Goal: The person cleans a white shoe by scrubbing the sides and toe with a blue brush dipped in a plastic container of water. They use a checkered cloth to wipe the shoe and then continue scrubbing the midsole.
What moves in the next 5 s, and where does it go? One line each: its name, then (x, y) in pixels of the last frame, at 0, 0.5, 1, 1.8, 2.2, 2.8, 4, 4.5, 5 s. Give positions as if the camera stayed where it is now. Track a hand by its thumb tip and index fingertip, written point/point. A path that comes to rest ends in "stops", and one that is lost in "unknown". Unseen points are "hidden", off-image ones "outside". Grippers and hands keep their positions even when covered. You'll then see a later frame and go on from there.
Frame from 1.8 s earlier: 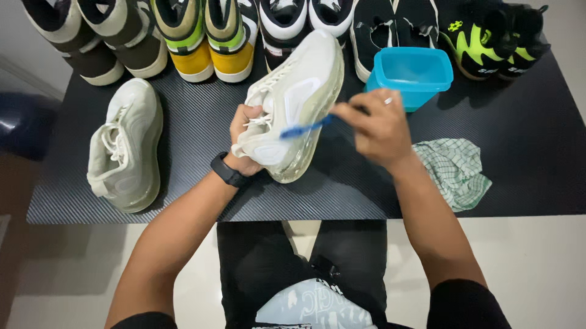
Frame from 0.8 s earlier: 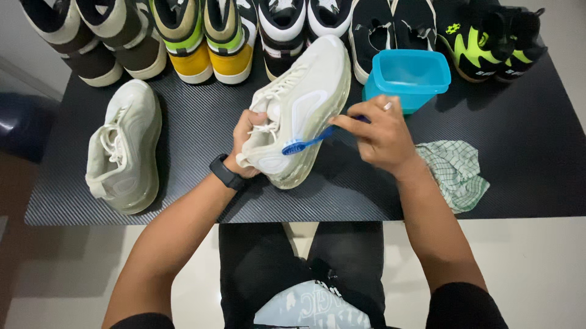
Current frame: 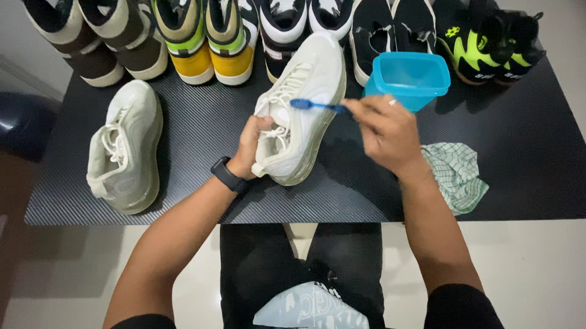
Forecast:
white sneaker: (300, 110) (300, 112) (295, 107) (289, 104) (288, 104) (286, 107) (308, 119) stops
blue toothbrush: (331, 107) (348, 81) (334, 97) (323, 110) (327, 96) (321, 116) (362, 76) (359, 80) (353, 83)
left hand: (271, 110)/(288, 116) (276, 120)/(286, 114) (265, 112)/(283, 113) (256, 103)/(277, 101) (256, 101)/(278, 98) (253, 106)/(275, 107) (288, 132)/(297, 111) (291, 132)/(299, 110) (285, 126)/(293, 111)
right hand: (361, 111)/(341, 104) (376, 106)/(359, 87) (354, 115)/(342, 102) (340, 126)/(327, 112) (342, 120)/(331, 105) (342, 126)/(325, 114) (382, 97)/(369, 77) (383, 102)/(365, 84) (371, 106)/(358, 89)

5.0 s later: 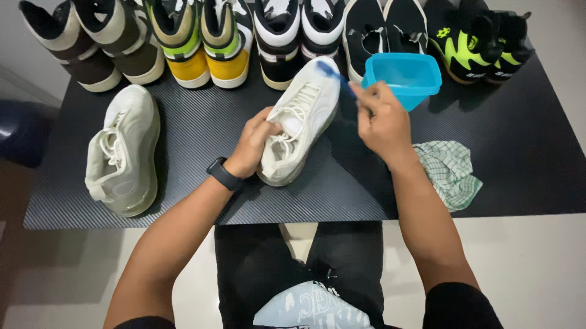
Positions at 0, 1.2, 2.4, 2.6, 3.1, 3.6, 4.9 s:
white sneaker: (299, 122) (286, 103) (290, 135) (289, 135) (259, 82) (248, 73) (240, 78)
blue toothbrush: (345, 83) hidden (424, 83) stops
green checkered cloth: (449, 173) (449, 173) (316, 75) (316, 82) (263, 129) (261, 123) (323, 172)
left hand: (279, 126)/(287, 111) (257, 115)/(274, 98) (270, 143)/(290, 116) (271, 139)/(286, 117) (233, 114)/(238, 115) (226, 100)/(233, 99) (229, 97)/(244, 93)
right hand: (363, 105)/(350, 89) (417, 74)/(412, 75) (326, 64)/(326, 38) (335, 80)/(329, 45) (241, 166)/(254, 122) (243, 157)/(267, 119) (338, 180)/(353, 149)

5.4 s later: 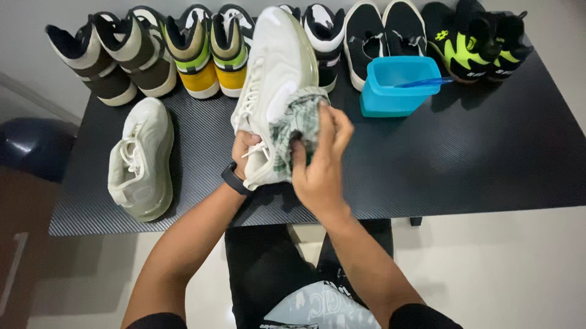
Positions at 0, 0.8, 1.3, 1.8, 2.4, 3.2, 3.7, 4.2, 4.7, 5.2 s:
white sneaker: (273, 96) (311, 134) (286, 116) (287, 112) (269, 95) (267, 101) (281, 105) (279, 106) (273, 96) (296, 122)
green checkered cloth: (297, 126) (304, 75) (308, 83) (320, 78) (283, 152) (303, 115) (305, 145) (304, 155) (287, 140) (323, 76)
left hand: (261, 135)/(276, 125) (290, 163)/(304, 132) (273, 140)/(295, 123) (284, 137)/(289, 148) (241, 125)/(243, 125) (256, 114)/(282, 105) (257, 131)/(265, 131) (251, 134)/(263, 134) (267, 144)/(273, 145) (284, 159)/(283, 160)
right hand: (302, 138)/(321, 104) (304, 62)/(314, 56) (320, 93)/(320, 58) (320, 83)/(316, 49) (280, 170)/(275, 157) (314, 108)/(305, 92) (290, 165)/(288, 165) (279, 177)/(286, 180) (272, 165)/(285, 157) (322, 92)/(330, 65)

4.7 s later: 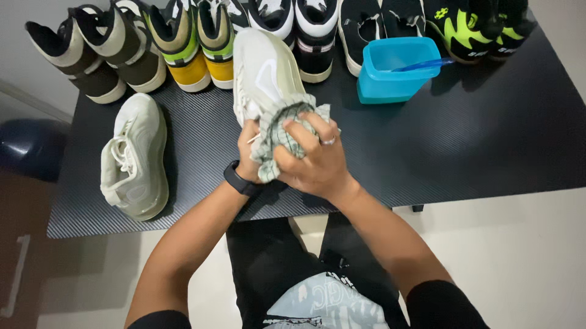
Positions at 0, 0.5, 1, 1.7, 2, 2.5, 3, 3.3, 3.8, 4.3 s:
white sneaker: (268, 87) (293, 113) (313, 118) (308, 122) (279, 92) (290, 108) (267, 86) (269, 91) (308, 120) (280, 103)
green checkered cloth: (282, 133) (318, 64) (345, 70) (341, 70) (297, 120) (323, 69) (290, 185) (293, 141) (323, 74) (310, 100)
left hand: (264, 137)/(271, 138) (282, 152)/(281, 153) (295, 155)/(300, 101) (282, 151)/(292, 102) (255, 118)/(261, 123) (272, 114)/(285, 113) (239, 115)/(244, 119) (252, 128)/(249, 136) (288, 158)/(291, 114) (270, 132)/(276, 139)
right hand: (267, 159)/(280, 151) (316, 82)/(323, 52) (351, 64)/(349, 50) (360, 57)/(354, 41) (295, 135)/(296, 130) (327, 70)/(335, 72) (288, 213)/(295, 212) (257, 166)/(270, 163) (330, 28)/(335, 29) (317, 91)/(307, 83)

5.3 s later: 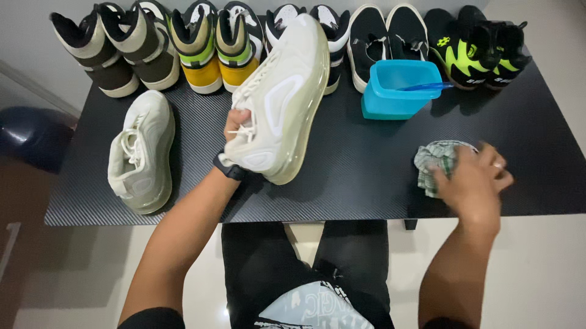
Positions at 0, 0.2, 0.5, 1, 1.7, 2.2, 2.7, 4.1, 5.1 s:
white sneaker: (280, 101) (288, 104) (289, 95) (302, 97) (294, 99) (301, 105) (294, 106) (294, 110) (298, 116)
blue toothbrush: (425, 87) (425, 87) (425, 87) (425, 87) (425, 87) (425, 87) (425, 87) (439, 72) (353, 115)
green checkered cloth: (440, 166) (453, 164) stops
left hand: (250, 116)/(276, 90) (249, 103)/(279, 97) (238, 90)/(279, 76) (282, 107)/(273, 84) (288, 109)/(271, 81) (295, 123)/(286, 104) (282, 116)/(288, 113) (269, 100)/(296, 96) (290, 106)/(296, 114)
right hand: (432, 168)/(455, 154) (364, 158)/(370, 122) (324, 88)/(312, 75) (335, 92)/(320, 96) (335, 99)/(318, 88) (316, 111)/(328, 111) (329, 97)/(334, 93) (449, 86)/(450, 73) (372, 128)/(356, 112)

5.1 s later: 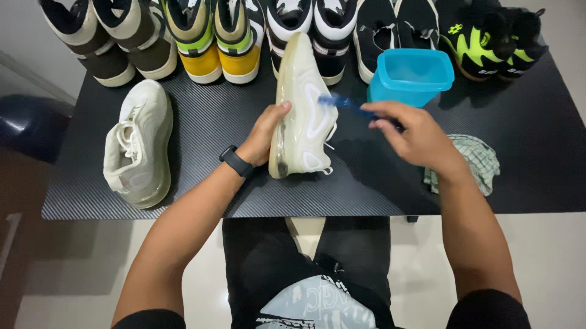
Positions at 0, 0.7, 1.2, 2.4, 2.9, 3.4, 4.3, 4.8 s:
blue toothbrush: (359, 110) (340, 119) (348, 101) (351, 125) (347, 116) (344, 113) (355, 62) (357, 65)
right hand: (379, 123)/(362, 106) (374, 119)/(347, 113) (378, 117)/(356, 103) (374, 146)/(356, 130) (374, 132)/(354, 117) (366, 124)/(350, 118) (376, 79)/(363, 64) (380, 82)/(364, 68)

